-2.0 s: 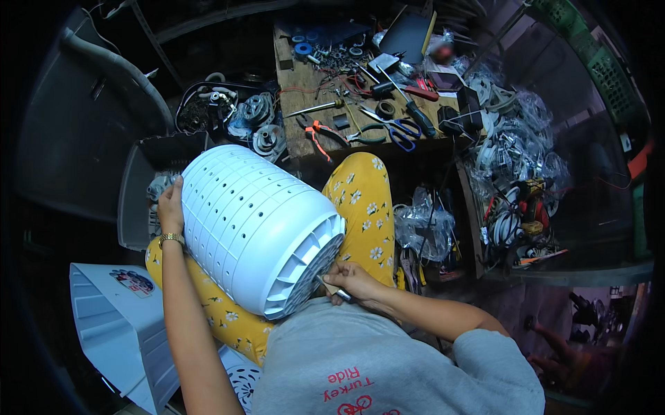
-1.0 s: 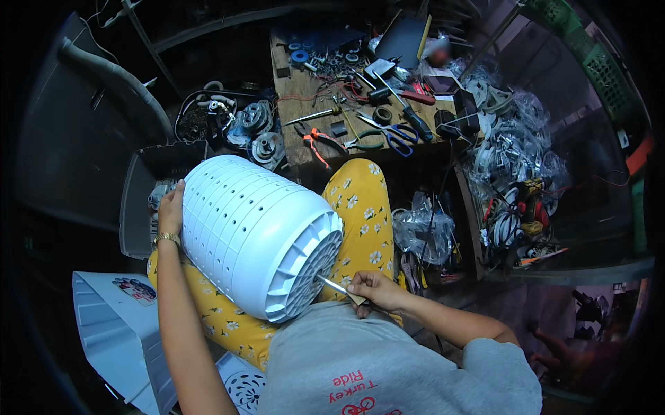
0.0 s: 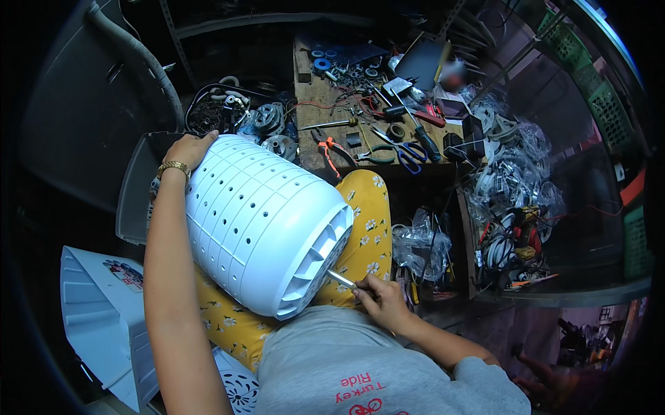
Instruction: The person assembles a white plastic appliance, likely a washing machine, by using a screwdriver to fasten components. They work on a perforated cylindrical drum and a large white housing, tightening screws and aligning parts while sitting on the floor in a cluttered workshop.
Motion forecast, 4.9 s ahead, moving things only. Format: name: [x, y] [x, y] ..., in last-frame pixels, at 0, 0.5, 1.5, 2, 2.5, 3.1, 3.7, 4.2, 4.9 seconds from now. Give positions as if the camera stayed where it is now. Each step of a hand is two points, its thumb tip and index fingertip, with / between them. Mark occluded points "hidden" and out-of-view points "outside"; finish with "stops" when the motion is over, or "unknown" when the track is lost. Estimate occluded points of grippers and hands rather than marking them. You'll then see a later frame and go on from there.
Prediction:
white perforated spin drum with metal shaft: [267, 224] [266, 220] [266, 227] [264, 240] [265, 240] [263, 238] [271, 240] stops
small folded piece of sandpaper: [359, 289] [335, 276] [350, 264] [364, 260] [345, 262] [348, 261] [374, 276] [401, 277] [370, 273]
left hand: [216, 133]/[201, 148] [218, 130]/[200, 144] [219, 134]/[200, 148] [209, 160]/[198, 164] [210, 160]/[200, 165] [213, 157]/[201, 160] [215, 157]/[205, 162] [216, 152]/[206, 157] [213, 152]/[204, 159]
right hand: [357, 292]/[362, 288] [333, 279]/[340, 278] [344, 264]/[348, 263] [366, 263]/[370, 259] [348, 269]/[345, 260] [357, 273]/[355, 264] [371, 280]/[370, 271] [398, 265]/[397, 268] [366, 261]/[364, 271]

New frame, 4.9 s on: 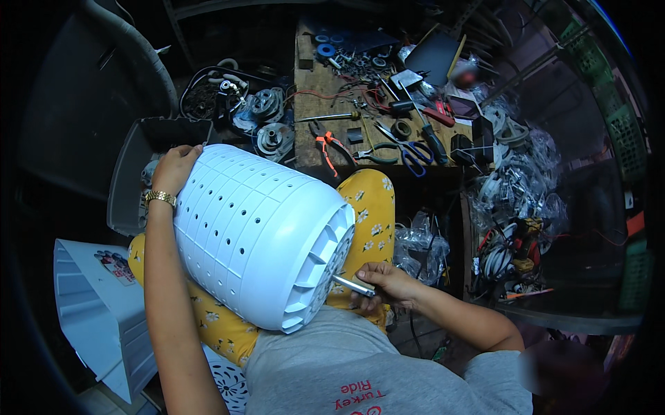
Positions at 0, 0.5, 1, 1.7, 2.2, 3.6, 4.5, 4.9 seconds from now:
white perforated spin drum with metal shaft: [262, 238] [262, 237] [264, 235] [263, 233] [259, 238] [251, 211] [243, 180] [237, 186]
small folded piece of sandpaper: [363, 283] [362, 282] [359, 281] [339, 292] [351, 307] hidden hidden hidden
left hand: [200, 147]/[192, 152] [201, 147]/[193, 152] [201, 146]/[193, 151] [202, 145]/[194, 148] [197, 149]/[191, 153] [188, 145]/[184, 149] [166, 138]/[166, 142] [169, 140]/[167, 137]
right hand: [359, 270]/[356, 279] [359, 267]/[355, 278] [354, 268]/[352, 283] [341, 288]/[341, 302] [345, 302]/[348, 314] [303, 288]/[310, 287] [294, 249]/[300, 251] [293, 248]/[299, 255]

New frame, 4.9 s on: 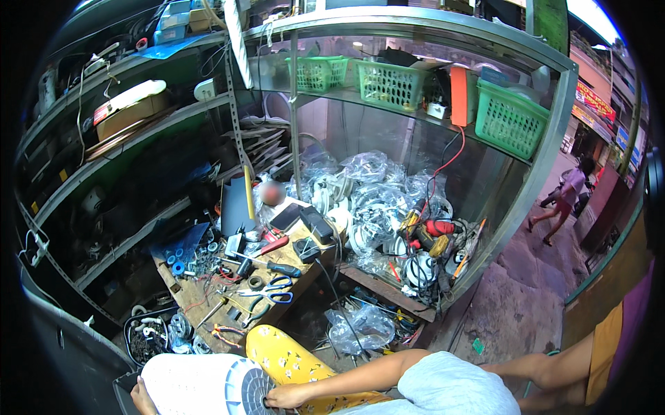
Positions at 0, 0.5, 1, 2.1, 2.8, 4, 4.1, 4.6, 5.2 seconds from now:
white perforated spin drum with metal shaft: [206, 389] [225, 399] stops
small folded piece of sandpaper: hidden [298, 400] [293, 401] hidden hidden [298, 402] [297, 402] [294, 400] [285, 406]
right hand: [266, 402]/[278, 403] [292, 403]/[305, 403] [288, 402]/[302, 402] [288, 404]/[300, 401] [285, 406]/[297, 403] [292, 399]/[298, 402] [292, 400]/[298, 404] [287, 398]/[288, 397] [294, 407]/[286, 405]

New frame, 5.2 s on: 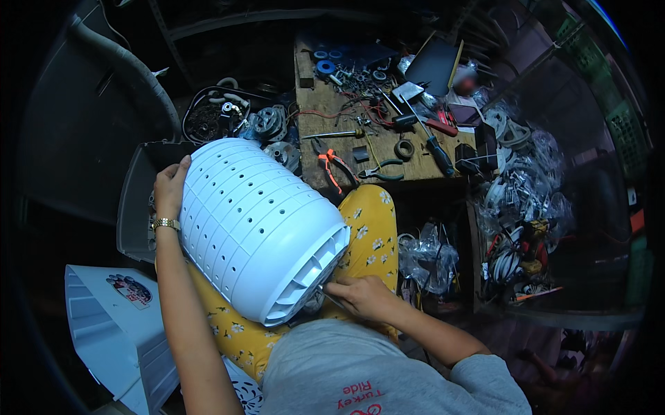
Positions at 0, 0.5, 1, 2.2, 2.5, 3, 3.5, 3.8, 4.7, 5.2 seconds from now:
small folded piece of sandpaper: [328, 292] [340, 288] [338, 284] [328, 295] [328, 299] [347, 311] [325, 292] [327, 282] [347, 293] [340, 297]
left hand: [188, 157]/[185, 169] [186, 158]/[181, 168] [186, 157]/[185, 171] [189, 158]/[186, 174] [190, 158]/[186, 174] [191, 158]/[188, 175] [192, 155]/[187, 173] [199, 150]/[187, 164] [221, 137]/[202, 147] [224, 136]/[206, 145]
right hand: [337, 298]/[331, 291] [341, 295]/[339, 282] [342, 297]/[341, 285] [332, 293]/[335, 298] [327, 290]/[329, 294] [340, 301]/[344, 304] [324, 290]/[326, 292] [324, 283]/[330, 288] [337, 291]/[346, 296] [334, 288]/[343, 304]

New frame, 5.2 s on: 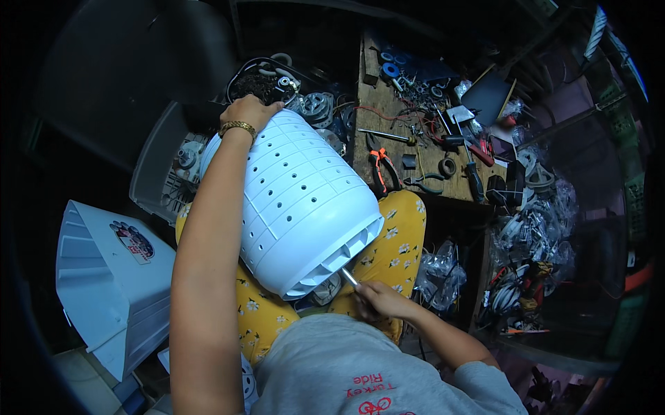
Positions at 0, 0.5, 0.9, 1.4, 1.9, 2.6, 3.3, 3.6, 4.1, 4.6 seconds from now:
white perforated spin drum with metal shaft: [304, 205] [301, 205] [288, 201] [302, 191] [305, 197] stops
small folded piece of sandpaper: [359, 293] [348, 283] [351, 277] [358, 282] [366, 286] [361, 279] [367, 286] [370, 289] [374, 293] [364, 290]
left hand: [282, 109]/[258, 112] [282, 108]/[257, 109] [225, 136]/[216, 129] [279, 90]/[245, 87] [286, 99]/[253, 96] stops
right hand: [357, 283]/[360, 300] [344, 266]/[347, 286] [352, 265]/[354, 287] [356, 269]/[355, 282] [361, 284]/[365, 287] [358, 282]/[366, 284] [354, 281]/[359, 284] [352, 281]/[358, 286] [378, 282]/[368, 300] [363, 280]/[357, 293]

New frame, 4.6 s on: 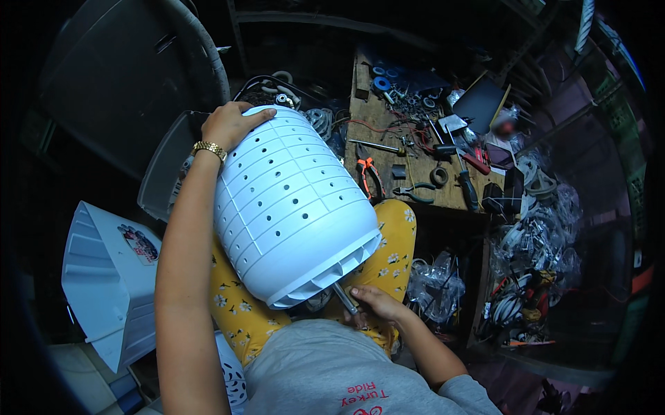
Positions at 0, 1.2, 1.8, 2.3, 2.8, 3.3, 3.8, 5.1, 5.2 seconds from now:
small folded piece of sandpaper: [353, 298] [345, 298] [360, 301] [359, 291] [358, 281] [357, 272] [356, 290] [350, 312] [345, 307]
right hand: [352, 288]/[347, 301] [342, 289]/[342, 290] [349, 293]/[352, 292] [350, 283]/[353, 280] [350, 280]/[355, 275] [350, 271]/[353, 265] [347, 274]/[345, 271] [349, 300]/[353, 303] [345, 295]/[349, 298]

